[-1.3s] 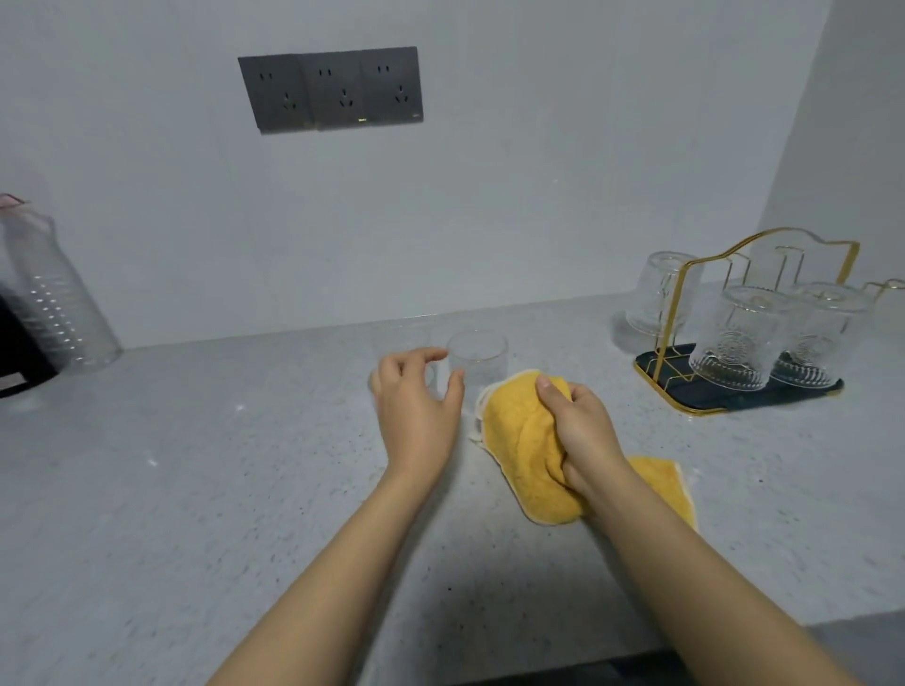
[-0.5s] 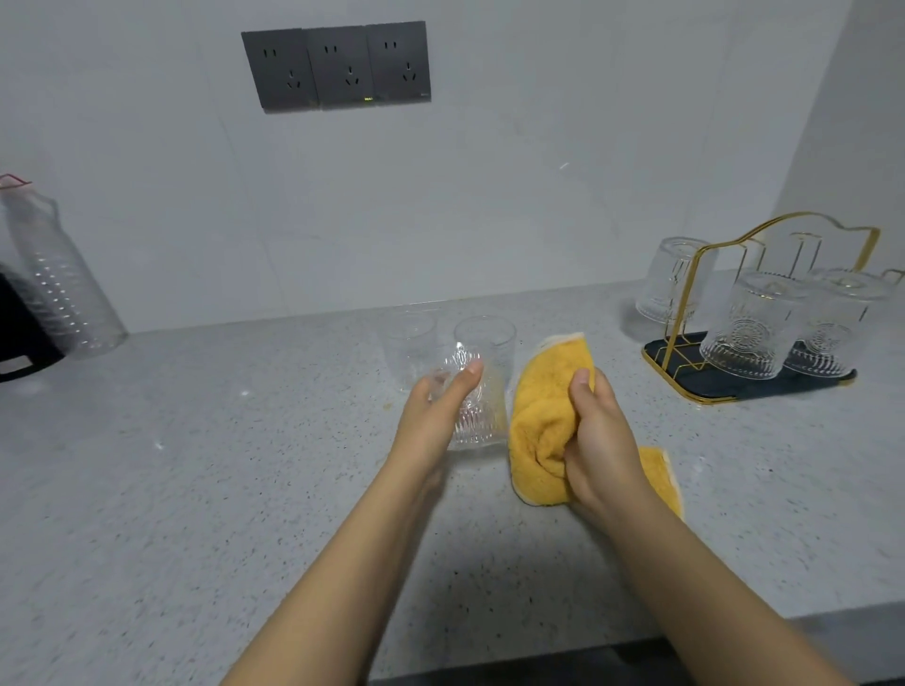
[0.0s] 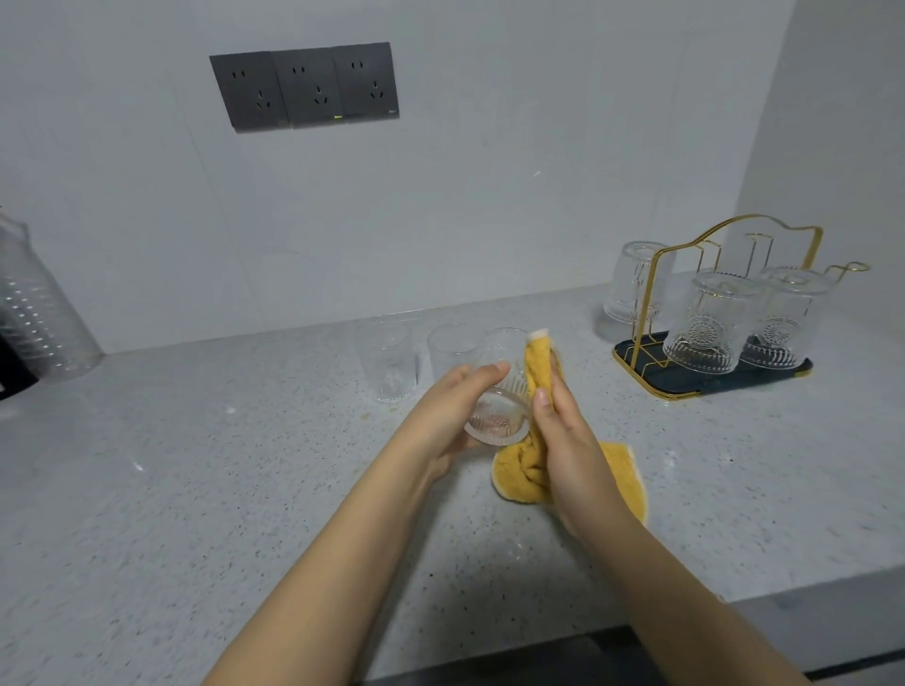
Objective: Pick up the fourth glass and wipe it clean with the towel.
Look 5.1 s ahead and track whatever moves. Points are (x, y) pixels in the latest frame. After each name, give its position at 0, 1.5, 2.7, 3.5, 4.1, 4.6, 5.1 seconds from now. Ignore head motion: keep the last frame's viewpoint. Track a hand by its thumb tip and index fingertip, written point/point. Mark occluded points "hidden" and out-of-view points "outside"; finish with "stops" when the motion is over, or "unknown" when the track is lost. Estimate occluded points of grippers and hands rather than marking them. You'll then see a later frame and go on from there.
yellow towel: (532, 455) (520, 463) (509, 477) (589, 484) (593, 485) (560, 478) (559, 473)
clear embossed glass: (501, 392) (481, 395) (477, 403) (473, 403) (476, 402) (487, 442) (503, 407)
left hand: (512, 367)/(507, 379) (489, 346)/(490, 362) (479, 359)/(476, 365) (480, 359)/(451, 359) (491, 367)/(489, 368) (509, 403)/(524, 411) (490, 365)/(491, 362)
right hand: (531, 380)/(537, 345) (519, 381)/(513, 354) (509, 379)/(497, 354) (500, 399)/(501, 360) (508, 383)/(514, 340) (516, 421)/(496, 411) (516, 415)/(504, 401)

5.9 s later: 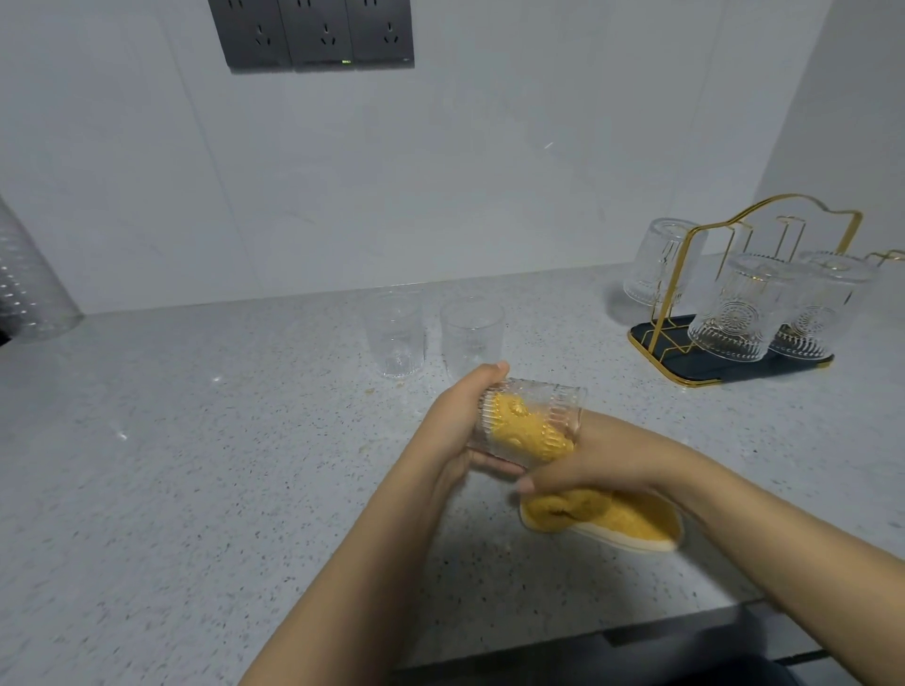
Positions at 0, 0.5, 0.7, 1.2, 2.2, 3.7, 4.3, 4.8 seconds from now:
yellow towel: (587, 506) (588, 477) (601, 498) (613, 503) (625, 504) (635, 495) (609, 453) (608, 490)
clear embossed glass: (529, 423) (541, 394) (538, 411) (538, 413) (547, 412) (544, 400) (515, 381) (487, 366)
left hand: (513, 364)/(529, 396) (508, 340)/(514, 350) (514, 355)/(523, 400) (511, 356)/(529, 402) (525, 358)/(528, 392) (527, 360)/(554, 408) (522, 342)/(543, 358) (503, 353)/(550, 365)
right hand: (513, 491)/(492, 444) (523, 430)/(505, 403) (512, 462)/(498, 443) (527, 476)/(497, 446) (533, 479)/(503, 447) (552, 443)/(548, 428) (585, 326)/(575, 329) (566, 328)/(558, 320)

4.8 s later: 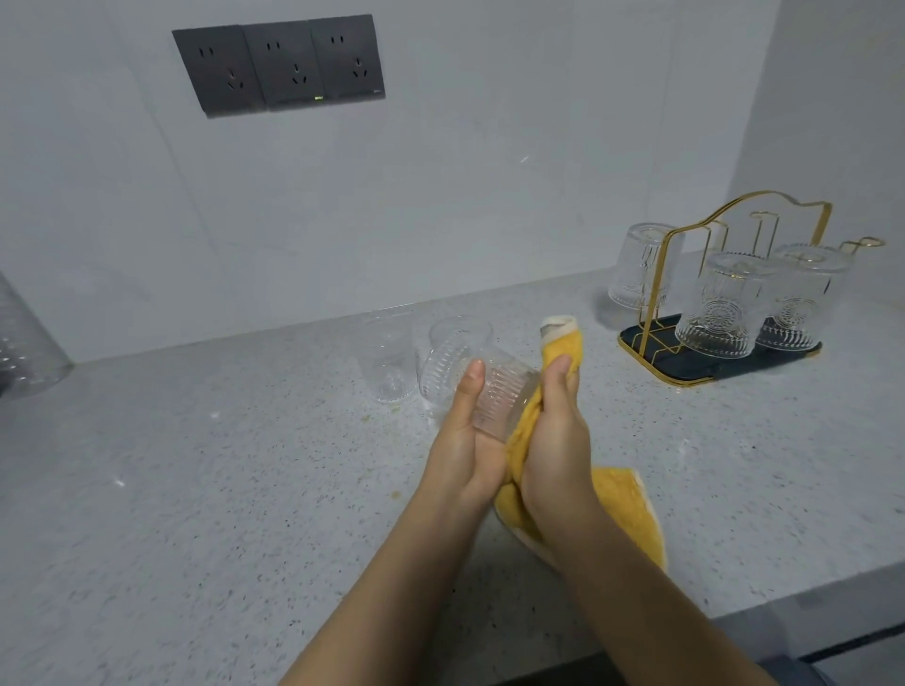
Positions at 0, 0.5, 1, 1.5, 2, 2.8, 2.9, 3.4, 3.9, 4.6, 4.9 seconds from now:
yellow towel: (608, 502) (538, 473) (551, 484) (587, 510) (587, 491) (590, 488) (590, 490) (587, 488) (589, 489) (604, 483) (647, 471)
clear embossed glass: (478, 386) (488, 388) (503, 396) (526, 421) (535, 393) (552, 392) (544, 390) (544, 388) (541, 387) (559, 391) (608, 344)
left hand: (492, 372)/(540, 379) (498, 366)/(531, 367) (531, 373)/(530, 365) (532, 380)/(549, 392) (567, 421)/(527, 379) (546, 378)/(547, 386) (564, 407)/(522, 380) (561, 407)/(523, 381) (540, 387)/(537, 390) (538, 390)/(542, 397) (581, 339)/(579, 346)
right hand: (551, 343)/(545, 334) (582, 330)/(564, 329) (584, 320)/(570, 307) (561, 306)/(548, 372) (578, 294)/(585, 360) (601, 302)/(606, 363) (599, 302)/(605, 363) (601, 304)/(601, 363) (601, 305)/(599, 363) (665, 315)/(648, 368) (766, 313)/(717, 365)

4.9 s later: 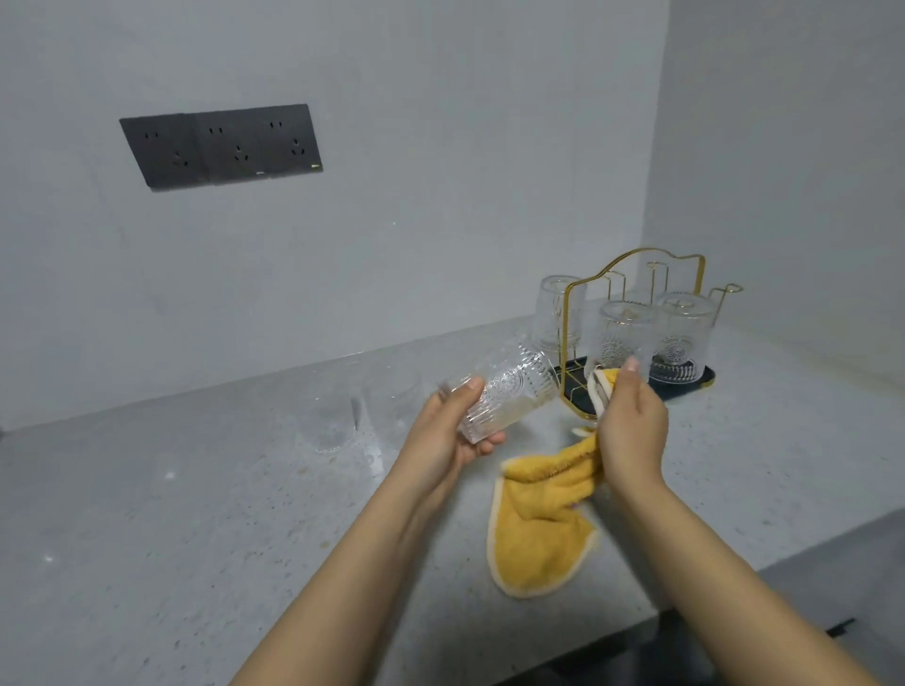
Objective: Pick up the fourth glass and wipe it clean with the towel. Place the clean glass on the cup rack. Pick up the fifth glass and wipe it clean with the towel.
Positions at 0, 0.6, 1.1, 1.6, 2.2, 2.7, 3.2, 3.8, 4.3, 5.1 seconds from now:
yellow towel: (549, 502) (672, 421) (672, 333) (668, 342) (658, 348) (660, 371) (581, 461) (488, 449) (486, 445) (487, 473)
clear embossed glass: (502, 389) (599, 208) (611, 266) (616, 292) stops
left hand: (483, 385)/(488, 391) (605, 168)/(560, 187) (641, 241)/(611, 231) (640, 294)/(628, 272) (638, 289)/(630, 263) (608, 237)/(596, 245) (506, 286)/(517, 303) (439, 383)/(427, 350) (424, 327)/(418, 331) (428, 341)/(424, 342)
right hand: (631, 355)/(601, 402) (722, 289)/(681, 333) (701, 315)/(682, 360) (689, 326)/(678, 367) (678, 331)/(668, 370) (685, 329)/(667, 368) (601, 315)/(566, 355) (514, 306)/(495, 321) (514, 287)/(521, 322) (466, 392)/(450, 384)

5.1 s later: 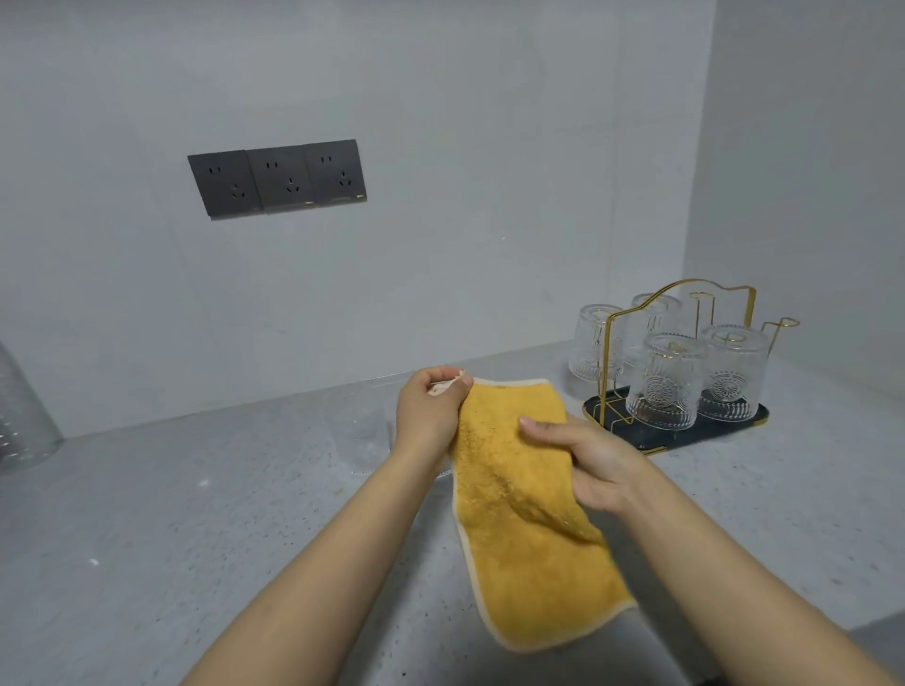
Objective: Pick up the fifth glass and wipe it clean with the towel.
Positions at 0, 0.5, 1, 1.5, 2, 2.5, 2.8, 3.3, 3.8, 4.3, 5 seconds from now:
yellow towel: (526, 509) (512, 511) (503, 508) (486, 531) (478, 528) (484, 526) (496, 538) (495, 526) (483, 523) (487, 527) (496, 530)
clear embossed glass: (441, 461) (429, 430) (442, 441) (452, 455) (439, 448) (459, 444) (473, 457) (470, 452) (456, 440) (460, 442) (464, 459)
left hand: (467, 370)/(463, 371) (451, 413)/(397, 391) (456, 405)/(431, 410) (458, 413)/(452, 427) (441, 404)/(445, 417) (445, 411)/(448, 406) (496, 435)/(473, 424) (496, 436)/(476, 421) (485, 429)/(461, 416) (489, 426)/(454, 417) (494, 437)/(451, 416)
right hand: (508, 426)/(489, 415) (525, 416)/(497, 427) (515, 410)/(484, 420) (476, 431)/(463, 409) (469, 453)/(459, 421) (484, 439)/(477, 409) (504, 414)/(477, 427) (509, 418)/(486, 406) (490, 423)/(471, 401) (492, 422)/(480, 400) (497, 421)/(482, 422)

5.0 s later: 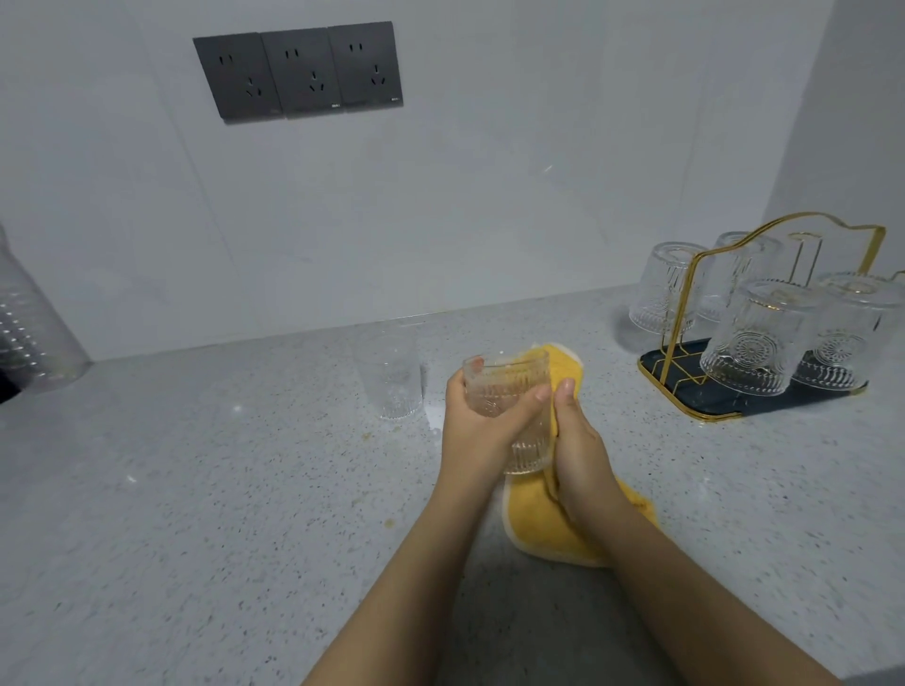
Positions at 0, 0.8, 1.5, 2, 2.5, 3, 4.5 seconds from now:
yellow towel: (544, 495) (526, 476) (548, 482) (565, 513) (570, 488) (577, 522) (576, 537)
clear embossed glass: (511, 413) (477, 396) (511, 404) (528, 443) (549, 406) (524, 438) (521, 444)
left hand: (549, 392)/(497, 365) (478, 353)/(470, 365) (533, 376)/(532, 374) (559, 408)/(562, 422) (564, 413)/(527, 375) (528, 399)/(519, 420) (497, 379)/(508, 422)
right hand: (557, 374)/(531, 373) (532, 392)/(497, 400) (587, 369)/(570, 362) (578, 361)/(542, 393) (606, 343)/(594, 401) (511, 486)/(492, 433) (491, 484)/(480, 440)

